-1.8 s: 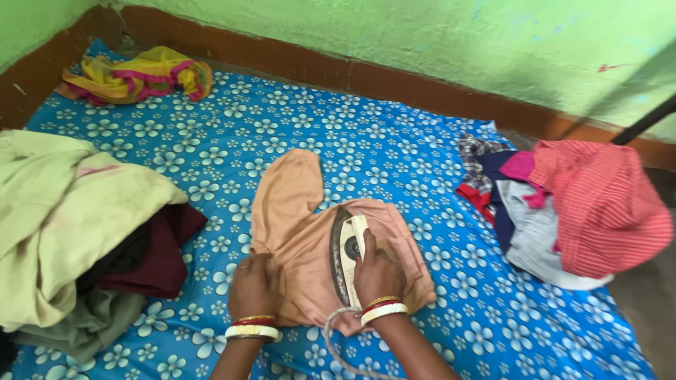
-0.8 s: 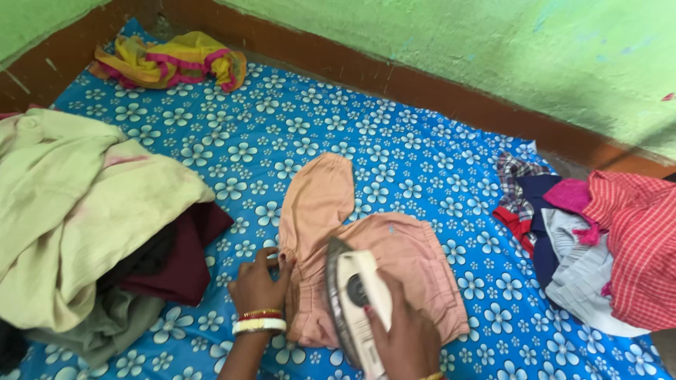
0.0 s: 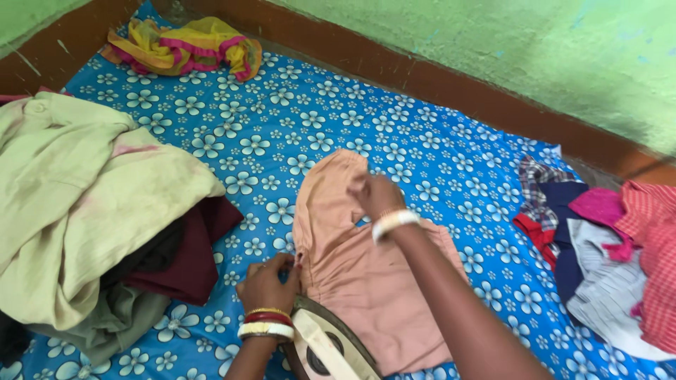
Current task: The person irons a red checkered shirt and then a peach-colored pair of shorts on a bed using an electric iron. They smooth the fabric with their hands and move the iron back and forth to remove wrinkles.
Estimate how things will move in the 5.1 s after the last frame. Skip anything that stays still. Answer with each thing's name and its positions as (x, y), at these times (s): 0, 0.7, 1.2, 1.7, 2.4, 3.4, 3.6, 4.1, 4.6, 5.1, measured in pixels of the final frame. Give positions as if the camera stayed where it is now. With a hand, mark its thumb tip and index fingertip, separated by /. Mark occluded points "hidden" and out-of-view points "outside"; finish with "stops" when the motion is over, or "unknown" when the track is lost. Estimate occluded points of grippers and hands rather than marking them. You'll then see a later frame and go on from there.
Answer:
white electric iron: (327, 346) (327, 346) (327, 346) (334, 359) (355, 305) (380, 306) (379, 286) (395, 294) (399, 269) (410, 281)
peach-colored garment: (359, 274) (385, 294) (402, 298) (391, 297) (392, 292) (392, 299) stops
left hand: (301, 267)/(293, 259) (296, 266)/(299, 250) (324, 293)/(324, 289) (316, 285)/(316, 283) (320, 299)/(319, 291) (324, 304)/(318, 300) (323, 304)/(326, 289) (319, 304)/(327, 302) stops
right hand: (347, 190)/(356, 181) (444, 189)/(436, 179) (349, 374)/(355, 356) outside/(361, 362) (368, 315)/(381, 279) (390, 314)/(410, 272) (392, 293)/(409, 256) (407, 301)/(428, 264) (410, 273)/(432, 240) (421, 287)/(444, 254)

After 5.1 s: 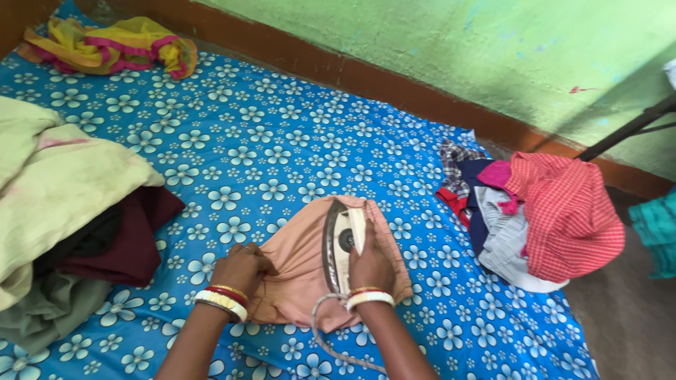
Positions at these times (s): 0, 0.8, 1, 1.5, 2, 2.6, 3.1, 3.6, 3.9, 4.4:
white electric iron: (345, 248) (329, 244) (324, 253) (321, 248) (304, 276) (305, 278) (305, 262) (317, 258) (324, 268) (330, 256)
left hand: (263, 274)/(271, 276) (262, 273)/(270, 276) (259, 275)/(269, 277) (257, 267)/(263, 257) (260, 268)/(265, 267) (264, 264)/(261, 260) stops
right hand: (353, 249)/(370, 219) (336, 243)/(352, 214) (327, 251)/(345, 222) (327, 245)/(343, 217) (308, 278)/(325, 242) (308, 278)/(327, 244) (310, 262)/(326, 228) (323, 258)/(339, 228) (330, 266)/(347, 234) (337, 255)/(354, 225)

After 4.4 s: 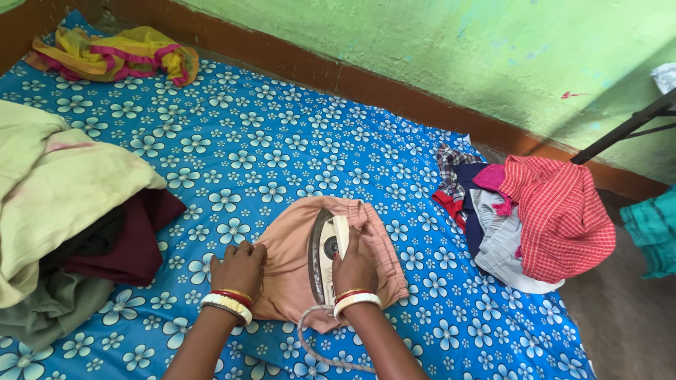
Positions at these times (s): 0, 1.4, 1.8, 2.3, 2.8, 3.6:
white electric iron: (331, 256) (316, 276) (336, 249) (341, 272) (340, 265) (329, 293)
left hand: (260, 263)/(262, 258) (284, 291)/(284, 294) (291, 286)/(289, 277) (287, 287)/(290, 287) (287, 288)/(287, 288) (285, 292)/(281, 285)
right hand: (337, 256)/(355, 227) (324, 279)/(335, 242) (345, 246)/(358, 215) (348, 270)/(364, 240) (343, 257)/(362, 229) (361, 238)/(368, 235)

